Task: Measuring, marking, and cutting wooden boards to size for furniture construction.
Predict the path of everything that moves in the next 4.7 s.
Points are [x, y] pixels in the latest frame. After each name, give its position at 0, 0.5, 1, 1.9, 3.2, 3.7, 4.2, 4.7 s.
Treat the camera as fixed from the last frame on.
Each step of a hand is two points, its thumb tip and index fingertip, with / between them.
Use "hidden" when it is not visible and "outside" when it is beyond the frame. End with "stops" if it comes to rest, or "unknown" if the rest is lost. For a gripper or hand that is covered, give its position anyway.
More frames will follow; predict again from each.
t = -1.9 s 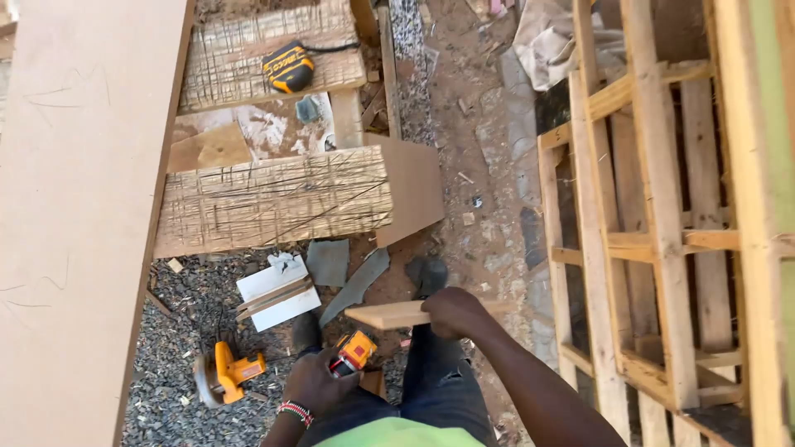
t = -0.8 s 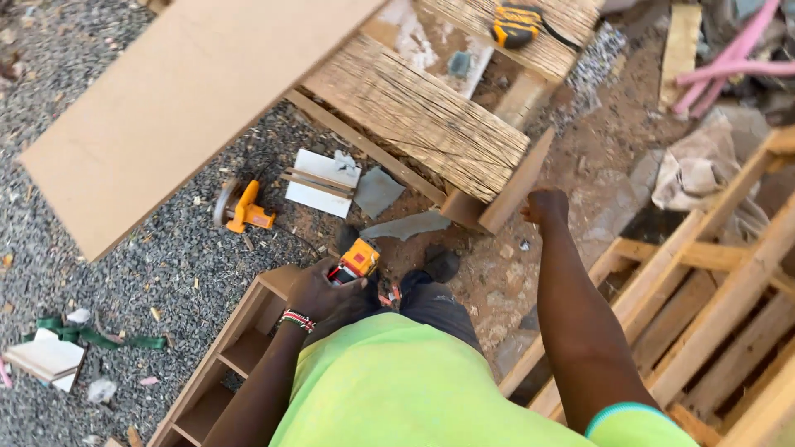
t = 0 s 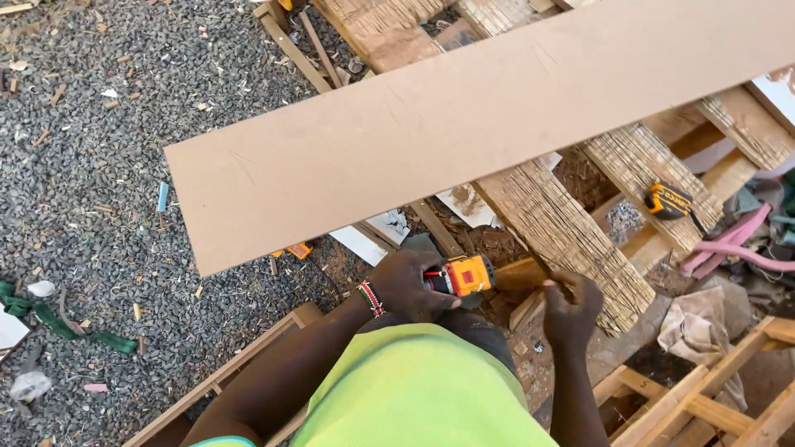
orange cordless drill: [462, 277] [428, 230] [465, 96] outside [513, 12] [513, 12] hidden hidden
red pencil: [432, 274] [378, 233] [390, 196] [357, 206] [652, 184] [485, 195] [400, 297] [500, 218]
orange and black tape measure: [670, 200] [670, 200] [670, 200] hidden [644, 177] [464, 202] [389, 301] [473, 228]
long MDF board with pencil marks: [497, 112] [497, 112] [497, 112] [497, 112] [457, 128] [418, 159] [418, 181] [418, 181]
left hand: [457, 306]/[440, 278] [409, 238]/[401, 242] [390, 153]/[414, 153] [337, 177]/[358, 173] [267, 233]/[269, 226] [285, 278]/[304, 273] [387, 301]/[379, 291] [236, 296]/[236, 298]
right hand: [548, 283]/[550, 276] [438, 246]/[443, 215] [466, 120]/[471, 122] outside [620, 188]/[655, 169] [458, 224]/[468, 188] [379, 325]/[371, 284] [482, 235]/[480, 209]

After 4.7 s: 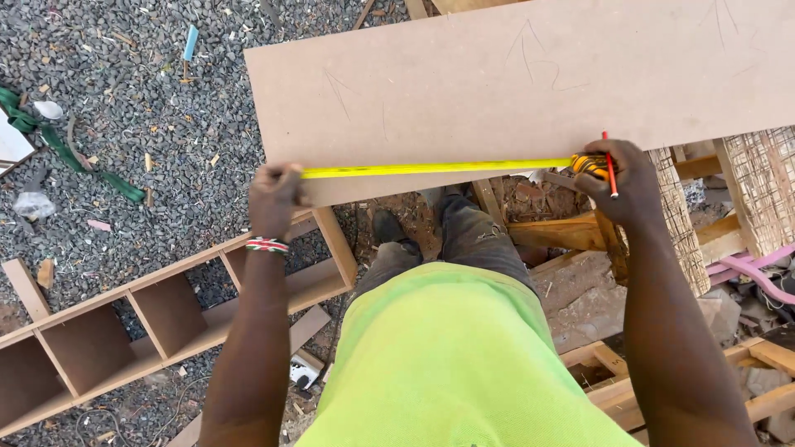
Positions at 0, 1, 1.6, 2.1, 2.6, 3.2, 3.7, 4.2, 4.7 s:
red pencil: [610, 165] [615, 149] [653, 148] [664, 154] [666, 154] [663, 146] [660, 142] [665, 137] [570, 163]
orange and black tape measure: [593, 165] [596, 153] [639, 154] [649, 158] [650, 158] [648, 150] [649, 149] [651, 149] [659, 144]
left hand: [298, 167]/[295, 169] [349, 204]/[367, 229] [458, 177]/[473, 191] [471, 176]/[483, 189] stops
right hand: [582, 178]/[588, 150] [589, 162]/[585, 149] [619, 164]/[621, 148] [634, 172]/[634, 154] [636, 170]/[636, 156] [642, 159]/[636, 150] [631, 156]/[634, 135] [627, 153]/[639, 126] [529, 164]/[515, 160]

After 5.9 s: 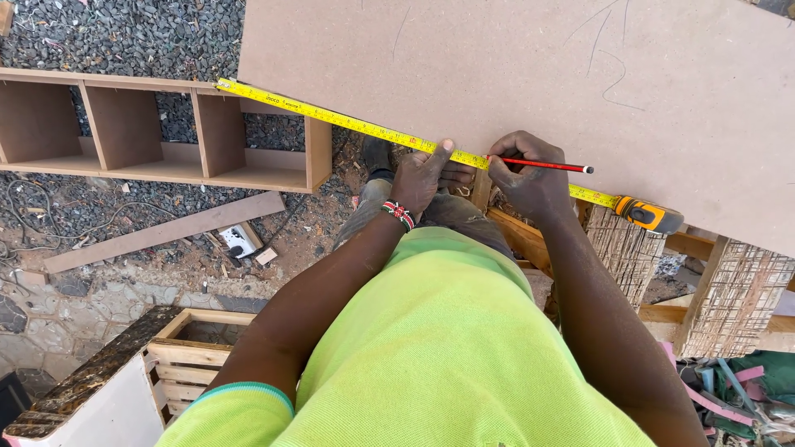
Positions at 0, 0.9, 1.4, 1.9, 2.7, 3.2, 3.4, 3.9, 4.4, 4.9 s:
red pencil: [542, 164] [541, 172] [540, 172] [539, 174] [622, 240] [696, 146] [723, 69] [755, 22] [764, 26] [772, 25]
orange and black tape measure: [648, 215] [624, 230] [625, 230] [624, 230] [628, 228] [711, 118] [742, 29] outside outside outside
left hand: [452, 143]/[463, 162] [453, 143]/[464, 163] [452, 142]/[462, 162] [453, 142]/[463, 161] [460, 142]/[468, 161] [496, 2]/[500, 63] outside/[483, 6] outside outside outside
right hand: [494, 157]/[492, 155] [491, 157]/[492, 155] [492, 156]/[492, 156] [492, 157]/[493, 156] [587, 232]/[643, 215] [666, 132]/[703, 106] [692, 63]/[721, 39] [732, 29]/outside [735, 35]/outside [740, 33]/outside

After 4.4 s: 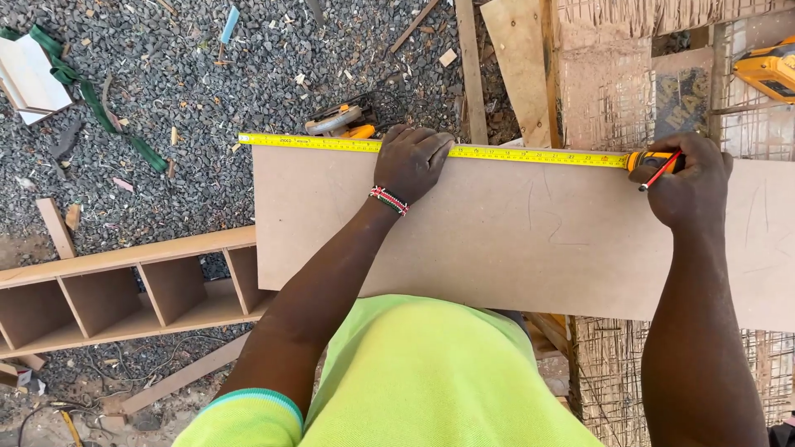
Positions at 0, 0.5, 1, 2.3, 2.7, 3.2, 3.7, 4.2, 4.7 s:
red pencil: [660, 171] [665, 173] [658, 174] [542, 135] [539, 136] stops
right hand: [639, 179]/[652, 150] [641, 182]/[652, 153] [647, 185]/[648, 159] [491, 144]/[486, 139] stops

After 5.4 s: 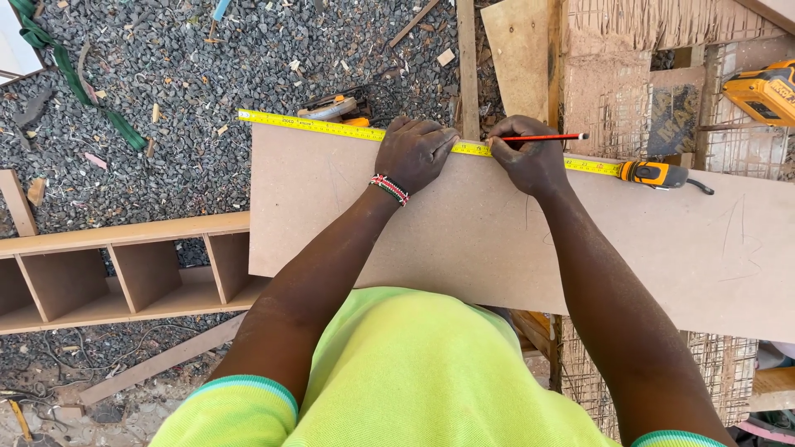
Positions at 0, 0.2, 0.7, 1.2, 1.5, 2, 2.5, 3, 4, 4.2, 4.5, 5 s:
red pencil: [539, 138] [562, 140] [669, 183] [633, 296] [619, 340] [613, 354] [616, 355] [615, 355] [626, 361] [647, 386] [694, 393] [726, 351]
orange and black tape measure: [653, 174] [654, 176] [648, 176] [614, 290] [601, 332] [599, 349] [598, 350] [597, 351] [611, 362] [638, 364] [680, 371] [709, 329]
long MDF board with pencil marks: [522, 230] [522, 230] [522, 230] [522, 230] [522, 230] [522, 230] [522, 230] [522, 230] [522, 230] [522, 230] [535, 241] [519, 249]
left hand: [453, 140]/[455, 134] [454, 140]/[456, 133] [451, 142]/[456, 133] [425, 250]/[412, 213] [420, 281]/[404, 251] [422, 287]/[403, 253] [425, 288]/[403, 256] [425, 288]/[404, 257] [419, 304]/[407, 273] [415, 352]/[416, 344] [387, 284]/[396, 272] [341, 283]/[335, 277]
right hand: [493, 136]/[490, 133] [511, 128]/[511, 124] [620, 171]/[672, 163] [588, 279]/[629, 276] [576, 322]/[614, 319] [572, 334]/[609, 332] [574, 332]/[611, 330] [573, 332]/[611, 331] [583, 336]/[623, 335] [612, 349]/[656, 356] [654, 355]/[700, 363] [675, 318]/[729, 318]

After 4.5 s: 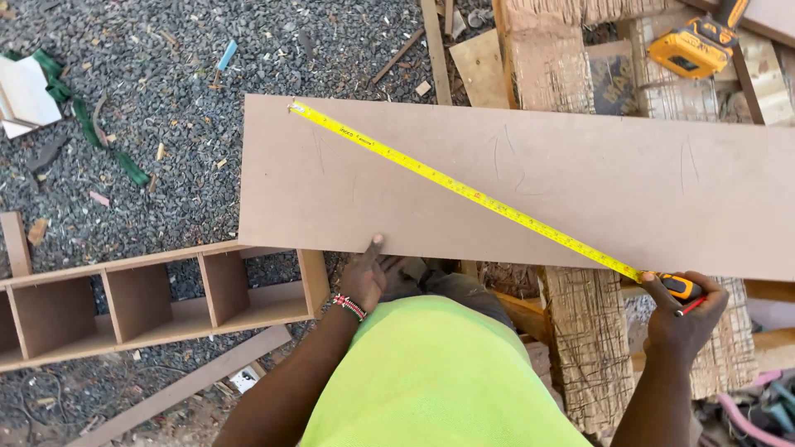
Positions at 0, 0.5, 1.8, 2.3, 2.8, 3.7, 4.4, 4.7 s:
red pencil: [692, 305] [709, 251] [660, 146] [661, 153] [696, 158] [718, 153] [715, 149] [738, 124]
orange and black tape measure: [674, 287] [689, 234] [644, 140] [644, 144] [680, 145] [702, 141] [698, 142] [688, 145]
long MDF board with pencil marks: [515, 186] [503, 200] [484, 220] [467, 217] [464, 222] [489, 220] stops
left hand: [379, 236]/[388, 234] [336, 248]/[330, 249] [434, 166]/[416, 133] [419, 143]/[397, 156] [453, 145]/[426, 155] [505, 147]/[490, 152] stops
right hand: [646, 275]/[691, 275] [655, 231]/[704, 219] [614, 147]/[658, 128] [616, 146]/[654, 132] [651, 148]/[689, 133] [672, 145]/[712, 129] [668, 154]/[710, 132] [712, 107]/[719, 108]

